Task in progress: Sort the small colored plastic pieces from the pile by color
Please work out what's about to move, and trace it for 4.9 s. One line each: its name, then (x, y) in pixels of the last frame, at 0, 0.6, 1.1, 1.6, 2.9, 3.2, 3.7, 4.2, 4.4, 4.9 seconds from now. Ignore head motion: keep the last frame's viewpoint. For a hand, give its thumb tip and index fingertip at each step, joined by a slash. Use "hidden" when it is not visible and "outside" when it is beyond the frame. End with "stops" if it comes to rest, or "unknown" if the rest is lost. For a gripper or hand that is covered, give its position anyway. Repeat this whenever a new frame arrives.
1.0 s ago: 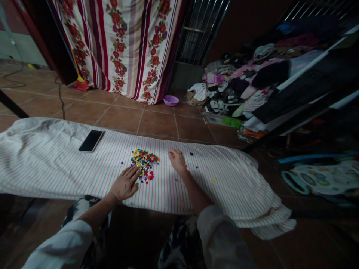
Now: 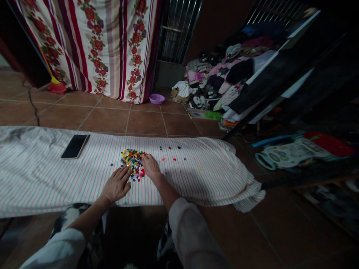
small gray plastic piece: hidden hidden hidden (142, 158) (166, 174) (166, 173) (166, 172) hidden hidden hidden
right hand: (145, 161)/(142, 160) (143, 161)/(141, 160) (143, 161)/(141, 160) (145, 159)/(142, 158) (169, 177)/(166, 175) (170, 176)/(166, 173) (169, 177)/(165, 172) (170, 175)/(167, 170) (166, 173)/(162, 169) (146, 168)/(142, 167)

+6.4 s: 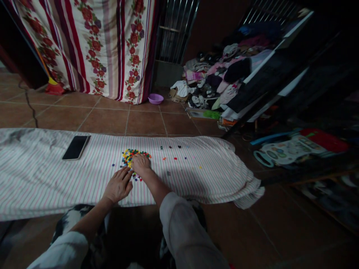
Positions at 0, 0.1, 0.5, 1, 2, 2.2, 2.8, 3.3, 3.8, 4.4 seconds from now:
right hand: (135, 161)/(133, 161) (134, 161)/(133, 160) (142, 161)/(141, 160) (184, 168)/(182, 169) (181, 177)/(178, 176) (178, 176)/(175, 175) (182, 176)/(179, 174) (179, 174)/(176, 173) stops

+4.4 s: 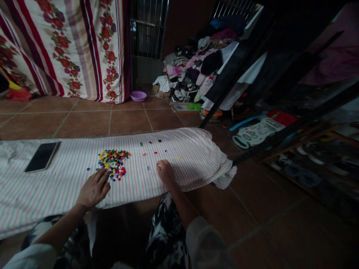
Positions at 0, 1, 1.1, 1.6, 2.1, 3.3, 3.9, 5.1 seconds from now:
right hand: (159, 166)/(157, 166) (169, 162)/(166, 161) (169, 162)/(167, 162) (169, 164)/(168, 164) (184, 161)/(181, 158) (176, 161)/(173, 160) (180, 160)/(177, 157) (160, 167)/(157, 165)

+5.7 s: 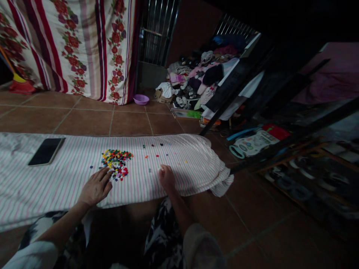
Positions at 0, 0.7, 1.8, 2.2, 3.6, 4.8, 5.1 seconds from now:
left hand: (110, 181)/(113, 172) (109, 181)/(111, 170) (101, 181)/(107, 175) (100, 180)/(103, 169) stops
right hand: (162, 170)/(161, 166) (164, 174)/(163, 171) (124, 178)/(121, 175) (122, 177)/(120, 174) (149, 173)/(147, 171) (162, 172)/(160, 168) (161, 173)/(161, 169)

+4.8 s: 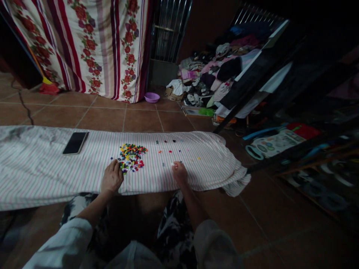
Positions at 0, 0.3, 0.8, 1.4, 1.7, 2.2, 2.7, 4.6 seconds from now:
small pale pink plastic piece: hidden hidden hidden hidden hidden hidden (145, 151) (188, 148)
right hand: (175, 167)/(173, 164) (174, 168)/(173, 164) (164, 168)/(160, 165) (146, 159)/(143, 155) (145, 157)/(141, 153) (144, 156)/(142, 155) (148, 156)/(144, 154) (190, 151)/(187, 149)

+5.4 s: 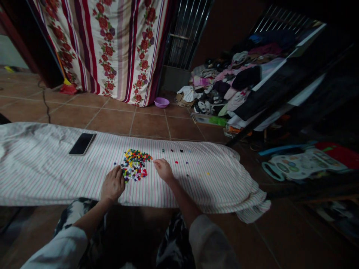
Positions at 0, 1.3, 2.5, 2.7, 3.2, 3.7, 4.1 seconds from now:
small green plastic piece: hidden hidden hidden hidden (149, 162) (164, 150) (164, 150)
right hand: (157, 164)/(153, 162) (152, 164)/(148, 161) (150, 163)/(148, 164) (151, 163)/(148, 164) (150, 164)/(148, 163) (165, 153)/(163, 151) (167, 153)/(164, 150)

